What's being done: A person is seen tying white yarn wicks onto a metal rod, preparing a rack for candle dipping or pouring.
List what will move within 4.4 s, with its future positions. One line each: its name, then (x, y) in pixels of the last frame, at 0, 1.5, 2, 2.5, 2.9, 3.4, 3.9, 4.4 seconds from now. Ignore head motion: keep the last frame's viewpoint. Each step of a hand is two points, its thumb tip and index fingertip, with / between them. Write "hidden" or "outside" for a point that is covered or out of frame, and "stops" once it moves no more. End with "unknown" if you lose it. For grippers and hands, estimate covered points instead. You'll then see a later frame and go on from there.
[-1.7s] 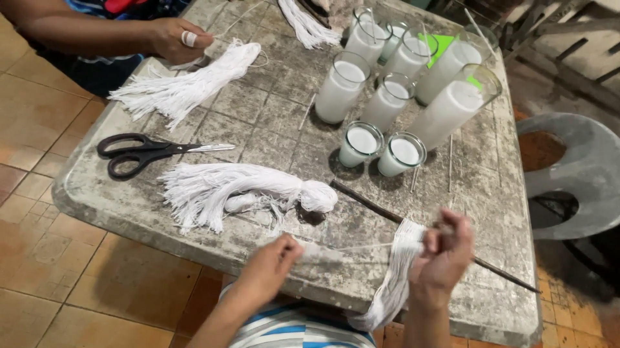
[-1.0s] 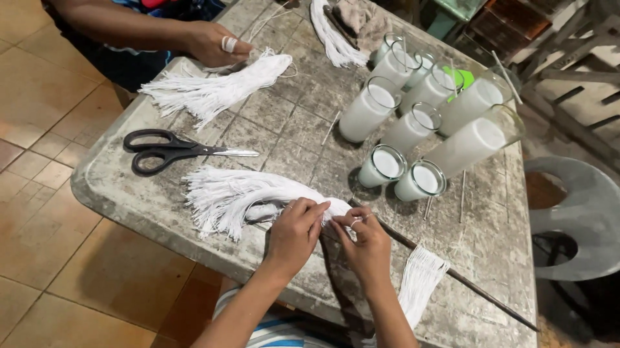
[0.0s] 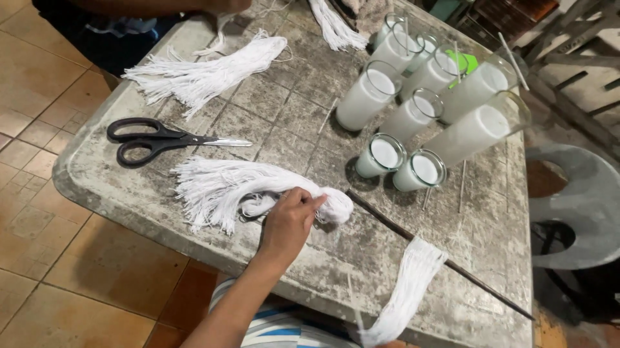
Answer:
loose white yarn wick strands: (356, 309) (336, 256) (338, 255) (339, 255) (332, 262) (335, 268) (329, 270) (328, 271)
left hand: (311, 211)/(325, 194) (294, 253)/(293, 244) (293, 248)/(290, 247) (296, 255)/(294, 246) (308, 246)/(310, 234) (328, 263)/(325, 258) (320, 264)/(317, 269) (315, 262)/(314, 266)
right hand: (408, 295)/(383, 305) (313, 259)/(319, 257) (314, 258)/(320, 256) (314, 259)/(321, 258) (320, 268)/(319, 268) (325, 276)/(322, 277) (319, 278)/(319, 281) (318, 278)/(319, 281)

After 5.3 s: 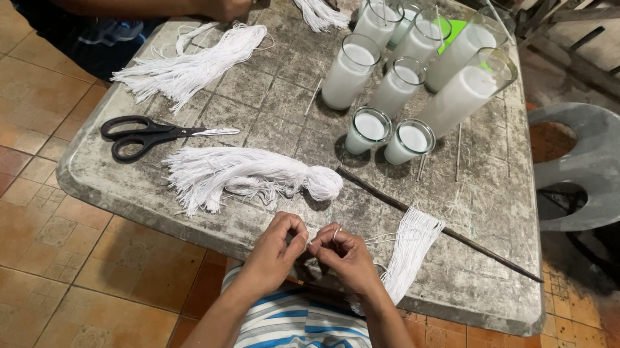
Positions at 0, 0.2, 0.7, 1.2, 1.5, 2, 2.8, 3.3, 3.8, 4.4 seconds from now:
loose white yarn wick strands: (318, 240) (325, 238) (322, 236) (335, 230) (341, 236) (353, 215) (310, 239) (335, 250) (345, 235) (344, 242)
left hand: (306, 233)/(305, 239) (300, 227)/(306, 232) (303, 225)/(318, 227) (311, 227)/(320, 211) (325, 239)/(336, 227) (279, 226)/(280, 226) (311, 250)/(317, 247) (337, 248)/(340, 235) (338, 231)/(337, 232) (338, 238)/(338, 236)
right hand: (312, 247)/(311, 250) (314, 249)/(313, 251) (313, 248)/(312, 246) (324, 237)/(323, 230) (331, 230)/(328, 232) (423, 207)/(423, 208) (300, 241)/(296, 233) (343, 246)/(343, 238) (344, 239)/(347, 237) (346, 227)/(346, 239)

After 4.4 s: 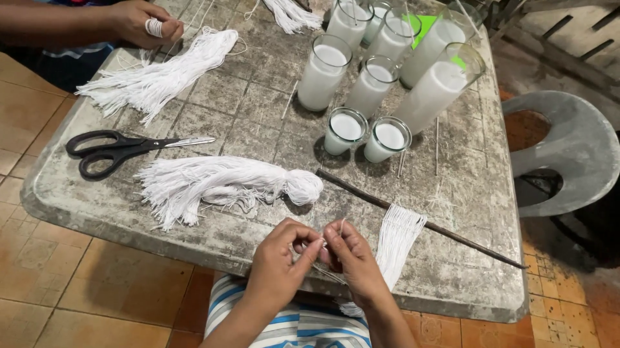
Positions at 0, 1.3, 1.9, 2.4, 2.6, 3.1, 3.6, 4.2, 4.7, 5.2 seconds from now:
loose white yarn wick strands: (325, 246) (318, 249) (319, 245) (329, 240) (344, 243) (367, 220) (350, 214) (348, 221) stops
left hand: (318, 243)/(318, 242) (292, 226)/(294, 229) (310, 242)/(305, 240) (311, 245)/(324, 233) (328, 266)/(333, 279) (253, 236)/(258, 241) (306, 207)/(299, 202) (286, 210)/(287, 208) (288, 211)/(290, 213) (297, 217)/(297, 213)
right hand: (327, 231)/(327, 243) (315, 244)/(315, 245) (310, 246)/(314, 244) (352, 221)/(299, 221) (399, 199)/(329, 199) (393, 206)/(379, 194) (314, 206)/(312, 202) (293, 206)/(299, 209) (305, 209)/(298, 207) (301, 207)/(304, 210)

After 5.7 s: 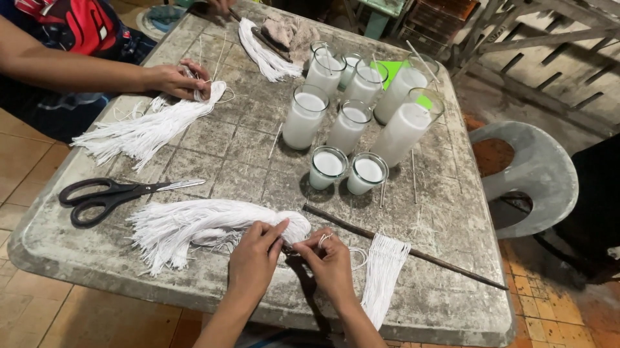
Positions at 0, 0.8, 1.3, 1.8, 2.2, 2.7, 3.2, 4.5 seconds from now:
loose white yarn wick strands: (347, 249) (348, 253) (349, 256) (310, 271) (307, 270) (296, 267) (295, 266) (325, 263)
left hand: (280, 243)/(287, 220) (266, 230)/(275, 206) (289, 263)/(305, 254) (248, 274)/(249, 265) (271, 274)/(268, 269) (251, 262)/(254, 259) (272, 269)/(268, 264) (298, 288)/(310, 288)

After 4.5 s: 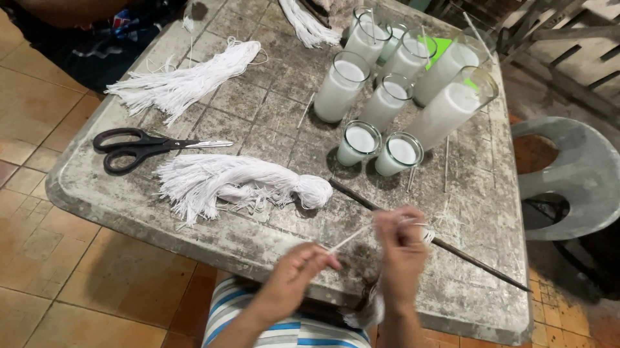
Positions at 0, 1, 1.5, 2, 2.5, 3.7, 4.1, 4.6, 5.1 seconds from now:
loose white yarn wick strands: (354, 236) (309, 234) (322, 258) (338, 251) (336, 251) (328, 255) (325, 257) (338, 256) (341, 259)
left hand: (325, 256)/(335, 258) (306, 251)/(309, 258) (324, 254)/(329, 243) (339, 254)/(334, 249) (329, 247)/(336, 238) (316, 233)/(318, 235) (309, 227)/(312, 229) (328, 238)/(325, 239) (341, 241)/(338, 240)
right hand: (379, 217)/(379, 224) (308, 235)/(304, 227) (333, 252)/(337, 247) (339, 241)/(339, 237) (338, 241)/(339, 244) (326, 242)/(324, 241) (332, 238)/(334, 246) (337, 246)/(338, 234) (342, 247)/(343, 245)

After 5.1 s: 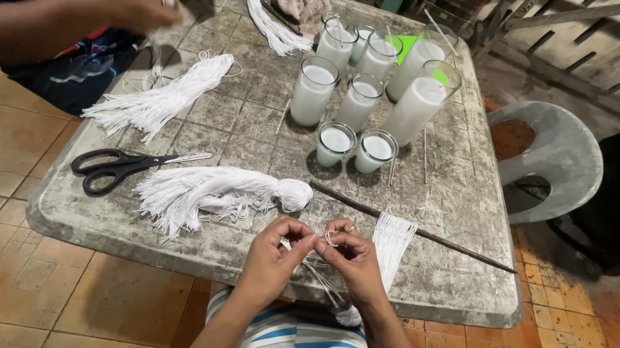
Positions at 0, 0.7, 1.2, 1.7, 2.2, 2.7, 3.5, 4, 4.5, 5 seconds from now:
loose white yarn wick strands: (318, 259) (326, 253) (337, 233) (336, 229) (338, 230) (324, 313) (318, 238) (311, 236) (356, 248) (322, 248)
left hand: (316, 241)/(313, 241) (317, 241)/(331, 229) (282, 258)/(290, 272) (282, 215)/(280, 217) (273, 206)/(277, 196) (268, 205)/(277, 184) (258, 238)/(268, 230) (250, 238)/(249, 230) (344, 261)/(346, 252) (245, 250)/(240, 243)
right hand: (318, 247)/(319, 245) (344, 227)/(326, 230) (404, 209)/(376, 201) (312, 220)/(309, 211) (285, 214)/(289, 218) (336, 269)/(338, 265) (368, 231)/(382, 231) (375, 229)/(395, 223) (373, 231)/(374, 246) (394, 234)/(410, 230)

